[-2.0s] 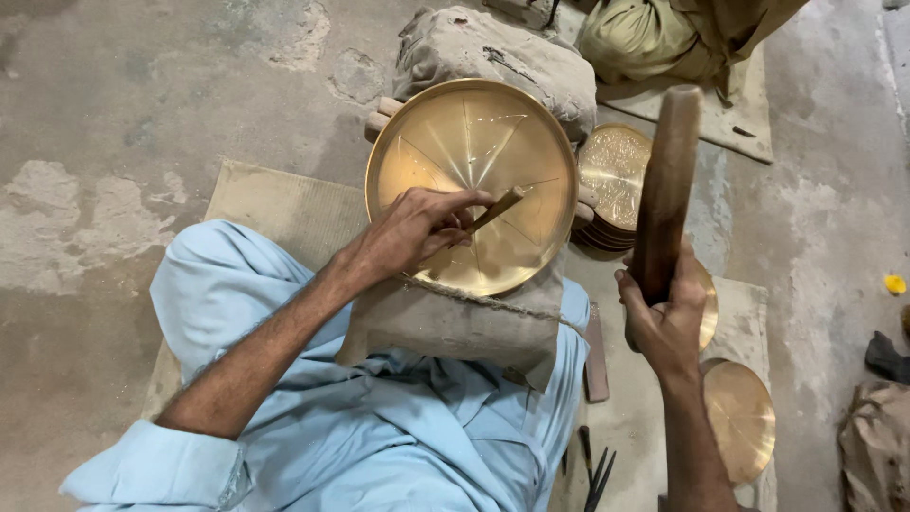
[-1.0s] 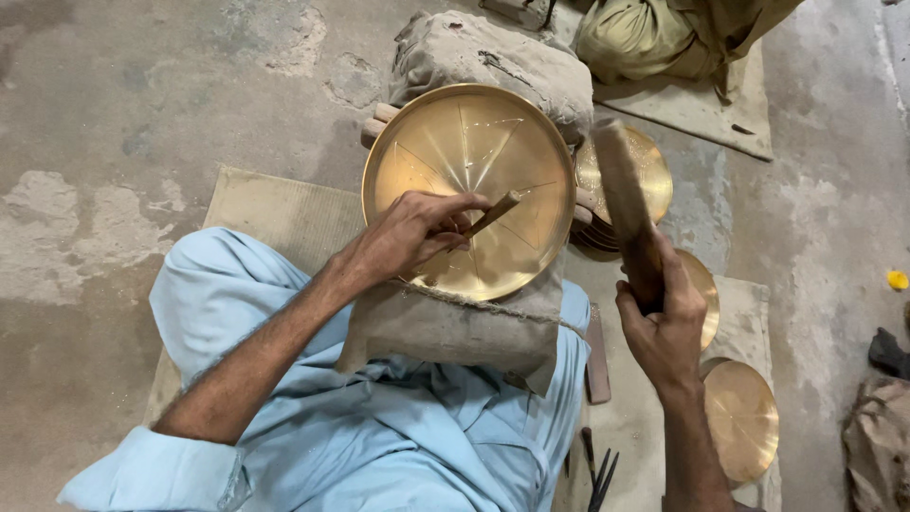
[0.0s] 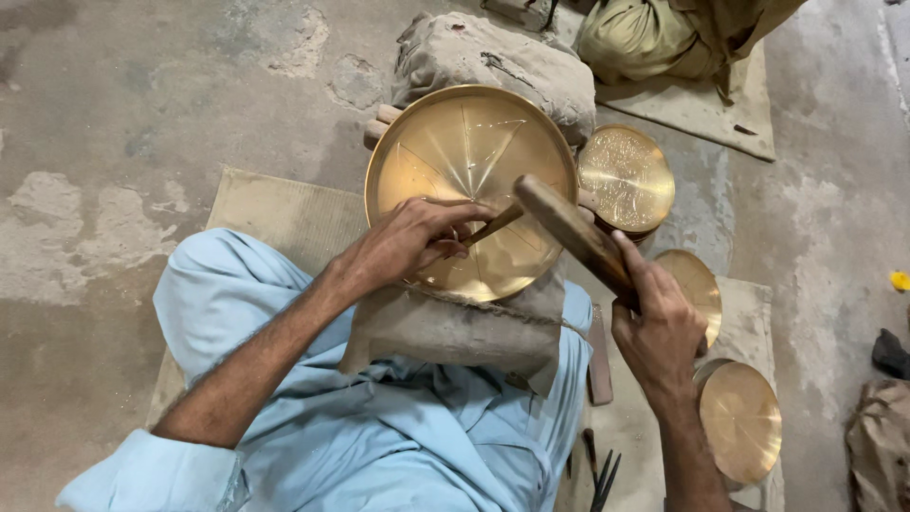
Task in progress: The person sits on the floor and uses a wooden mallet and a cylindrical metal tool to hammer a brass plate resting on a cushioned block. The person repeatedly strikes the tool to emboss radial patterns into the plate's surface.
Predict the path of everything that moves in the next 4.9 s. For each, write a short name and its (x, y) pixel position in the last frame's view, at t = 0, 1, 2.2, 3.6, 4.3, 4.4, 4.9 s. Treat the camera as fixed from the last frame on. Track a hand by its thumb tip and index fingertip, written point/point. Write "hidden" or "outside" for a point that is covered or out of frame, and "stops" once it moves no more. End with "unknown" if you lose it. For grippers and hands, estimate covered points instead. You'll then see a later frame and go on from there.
long wooden mallet: (594, 253) (589, 260) (600, 267) (620, 205) (615, 152) (622, 180) (616, 174)
cylindrical metal punch: (493, 226) (493, 230) (485, 193) (490, 187) (481, 181) stops
left hand: (462, 254)/(500, 209) (465, 256)/(490, 217) (468, 224)/(482, 177) (479, 220)/(491, 173) (474, 216)/(477, 167) (471, 216)/(476, 166) (475, 219)/(471, 171)
right hand: (628, 302)/(624, 240) (612, 312)/(607, 249) (602, 325)/(622, 261) (650, 251)/(634, 182) (635, 222)/(636, 139) (651, 209)/(621, 146) (636, 210)/(608, 145)

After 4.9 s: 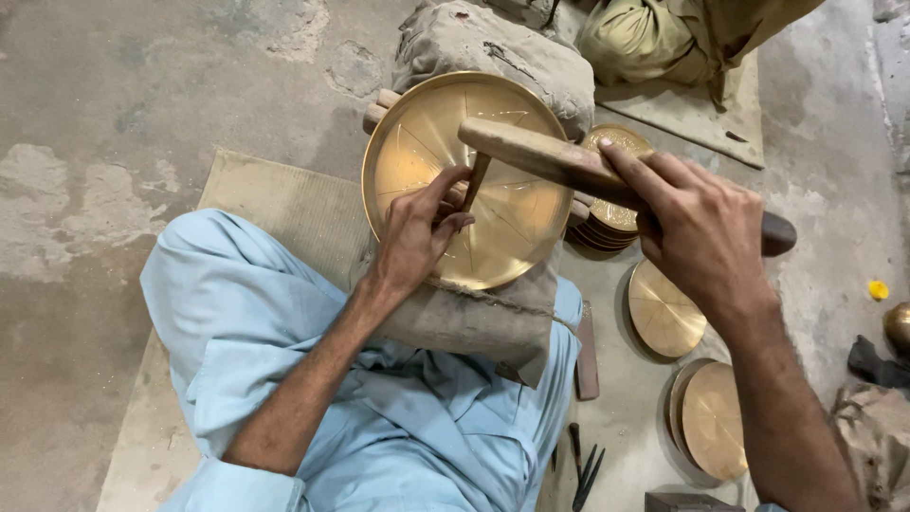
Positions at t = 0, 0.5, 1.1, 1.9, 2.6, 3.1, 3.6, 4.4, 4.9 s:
long wooden mallet: (614, 179) (612, 179) (612, 166) (616, 166) (566, 137) (555, 140) (566, 177) (654, 195) (666, 235)
cylindrical metal punch: (475, 182) (468, 185) (464, 189) (452, 196) (444, 204) (442, 208) (417, 198) (492, 185) (523, 216)
left hand: (473, 217)/(471, 170) (469, 218)/(463, 171) (467, 223)/(460, 179) (464, 224)/(447, 182) (458, 230)/(441, 194) (461, 229)/(438, 199) (440, 211)/(416, 183) (483, 225)/(492, 161) (498, 239)/(529, 196)
right hand: (631, 215)/(608, 150) (634, 214)/(604, 149) (632, 186)/(600, 126) (632, 179)/(583, 129) (617, 188)/(597, 106) (591, 204)/(584, 99) (610, 221)/(609, 154) (577, 236)/(596, 224) (614, 298)/(629, 283)

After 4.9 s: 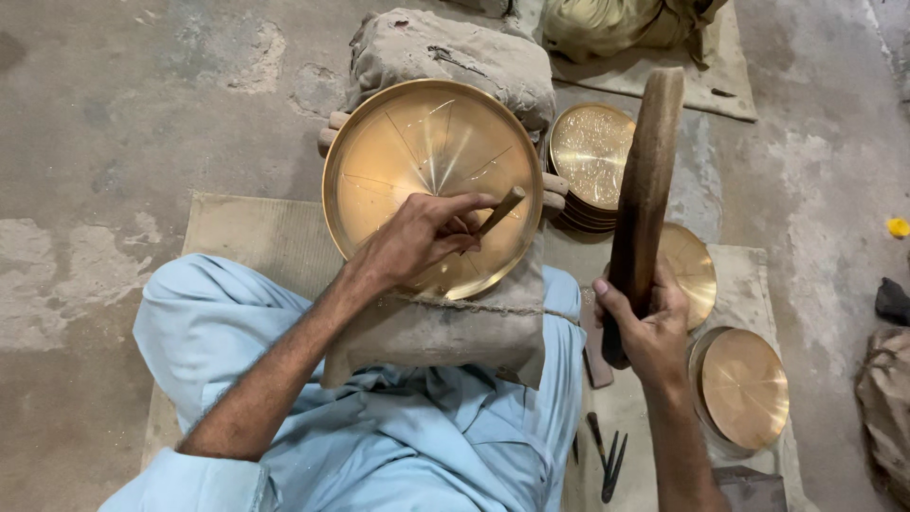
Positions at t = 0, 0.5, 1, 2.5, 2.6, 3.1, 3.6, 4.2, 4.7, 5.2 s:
long wooden mallet: (641, 213) (604, 235) (623, 232) (634, 265) (625, 266) (585, 282) (583, 303) (585, 311) (578, 314) (586, 319)
cylindrical metal punch: (495, 218) (496, 217) (501, 221) (508, 243) (508, 243) (509, 255) (508, 263) (499, 267) (498, 268) (490, 265)
left hand: (474, 245)/(497, 197) (477, 247)/(498, 196) (477, 249)/(499, 202) (476, 265)/(512, 227) (477, 264)/(513, 227) (474, 264)/(507, 245) (474, 269)/(508, 250) (463, 261)/(504, 252) (460, 258)/(500, 253) (452, 257)/(493, 251)
right hand: (600, 285)/(613, 267) (618, 290)/(637, 232) (625, 287)/(644, 218) (619, 313)/(655, 268) (616, 315)/(647, 269) (606, 332)/(615, 284) (585, 347)/(606, 297) (582, 344)/(608, 308) (571, 349)/(599, 311) (572, 338)/(604, 306)

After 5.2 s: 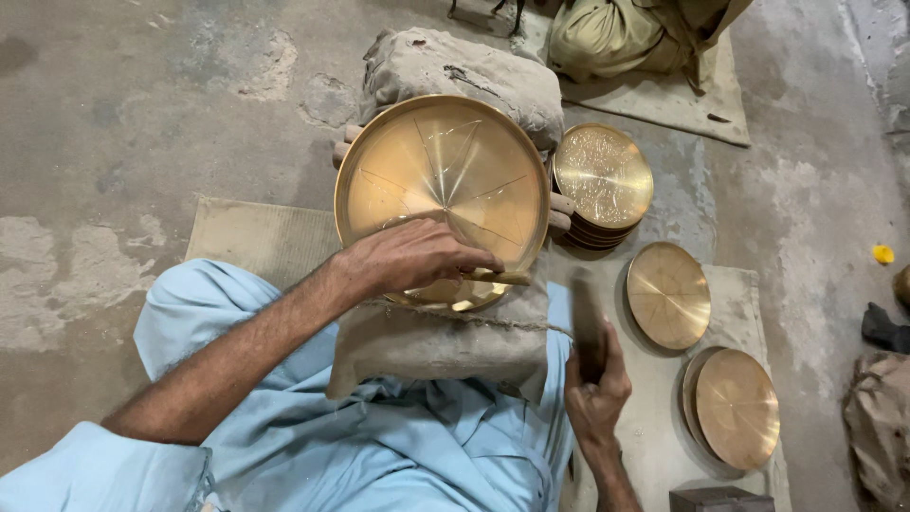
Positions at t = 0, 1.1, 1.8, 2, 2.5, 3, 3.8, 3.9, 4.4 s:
long wooden mallet: (589, 334) (643, 275) (633, 276) (593, 274) (579, 279) (571, 290) (588, 287) (584, 278) (574, 248)
cylindrical metal punch: (498, 276) (485, 250) (488, 250) (486, 250) (483, 254) (480, 258) (463, 234) stops
left hand: (461, 266)/(502, 262) (453, 273)/(489, 232) (453, 274)/(488, 235) (453, 273)/(487, 235) (451, 274)/(484, 236) (448, 275)/(479, 243) (441, 261)/(462, 218) (443, 263)/(468, 219) (442, 270)/(466, 226)
right hand: (574, 353)/(608, 321) (595, 310)/(619, 282) (595, 318)/(617, 273) (599, 323)/(625, 269) (593, 330)/(611, 274) (589, 334)/(602, 283) (584, 340)/(605, 286) (583, 329)/(606, 277) (604, 299)/(610, 232)

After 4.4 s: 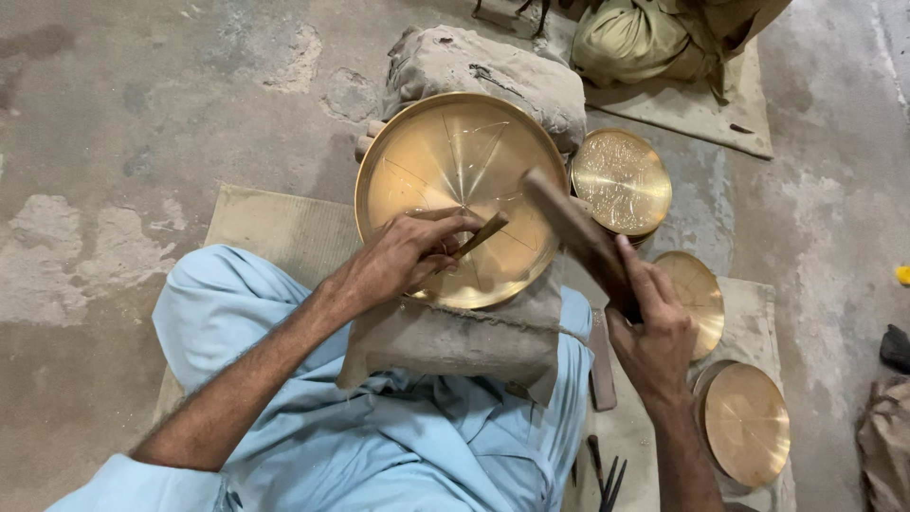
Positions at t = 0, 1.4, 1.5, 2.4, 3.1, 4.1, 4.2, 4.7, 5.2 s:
long wooden mallet: (590, 252) (617, 263) (634, 245) (607, 197) (657, 242) (568, 175) (549, 175) (526, 174) (558, 172)
cylindrical metal punch: (479, 236) (413, 205) (353, 196) (369, 195) (369, 194) (411, 206) (409, 206) (414, 209) (417, 210)
large rimmed brass plate: (462, 202) (462, 202) (462, 202) (470, 203) (451, 224) stops
left hand: (456, 268)/(481, 225) (419, 238)/(415, 192) (377, 240)/(350, 192) (384, 239)/(363, 186) (395, 226)/(362, 178) (430, 229)/(404, 188) (430, 229)/(402, 188) (434, 233)/(406, 194) (435, 232)/(409, 194)
right hand: (618, 305)/(628, 237) (596, 303)/(618, 264) (597, 278)/(617, 261) (572, 222)/(591, 207) (602, 265)/(624, 246) (591, 235)/(600, 160) (589, 225)/(579, 148) (561, 195)/(521, 138) (578, 184)/(522, 143)

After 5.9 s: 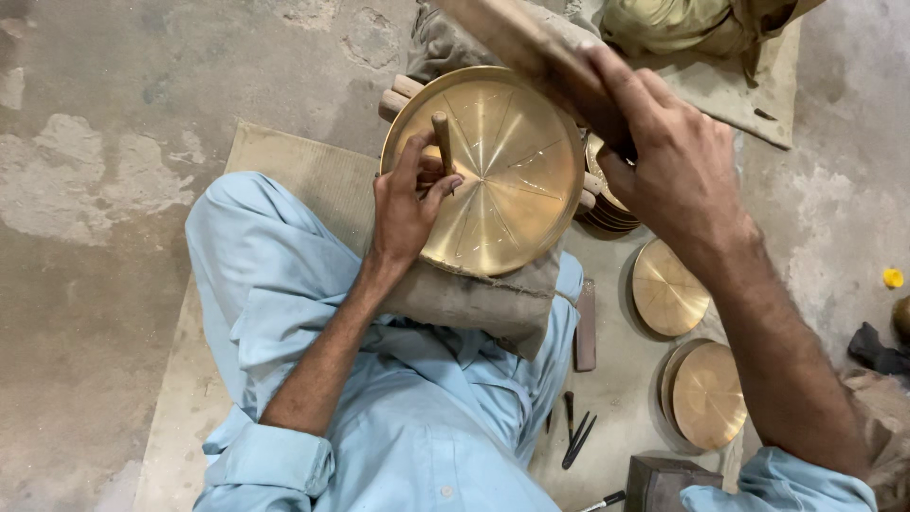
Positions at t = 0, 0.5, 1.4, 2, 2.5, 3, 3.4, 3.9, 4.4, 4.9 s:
long wooden mallet: (583, 88) (590, 91) (593, 138) (585, 122) (599, 135) (607, 153) (603, 114) (603, 111) (593, 130) (598, 156)
cylindrical metal punch: (444, 145) (445, 150) (454, 155) (454, 153) (457, 155) (461, 160) (463, 161) (467, 163) (470, 167) (467, 174)
left hand: (460, 177)/(437, 128) (459, 179)/(441, 133) (464, 183)/(449, 136) (463, 187)/(452, 139) (465, 189)/(456, 143) (464, 192)/(461, 145) (465, 195)/(462, 148) (465, 198)/(465, 148) stops
right hand: (616, 149)/(604, 54) (622, 146)/(614, 50) (617, 150)/(571, 98) (614, 140)/(594, 86) (625, 154)/(584, 95) (632, 176)/(594, 118) (614, 181)/(625, 91) (619, 168)/(628, 91) (622, 177)/(617, 103) (634, 183)/(610, 122)

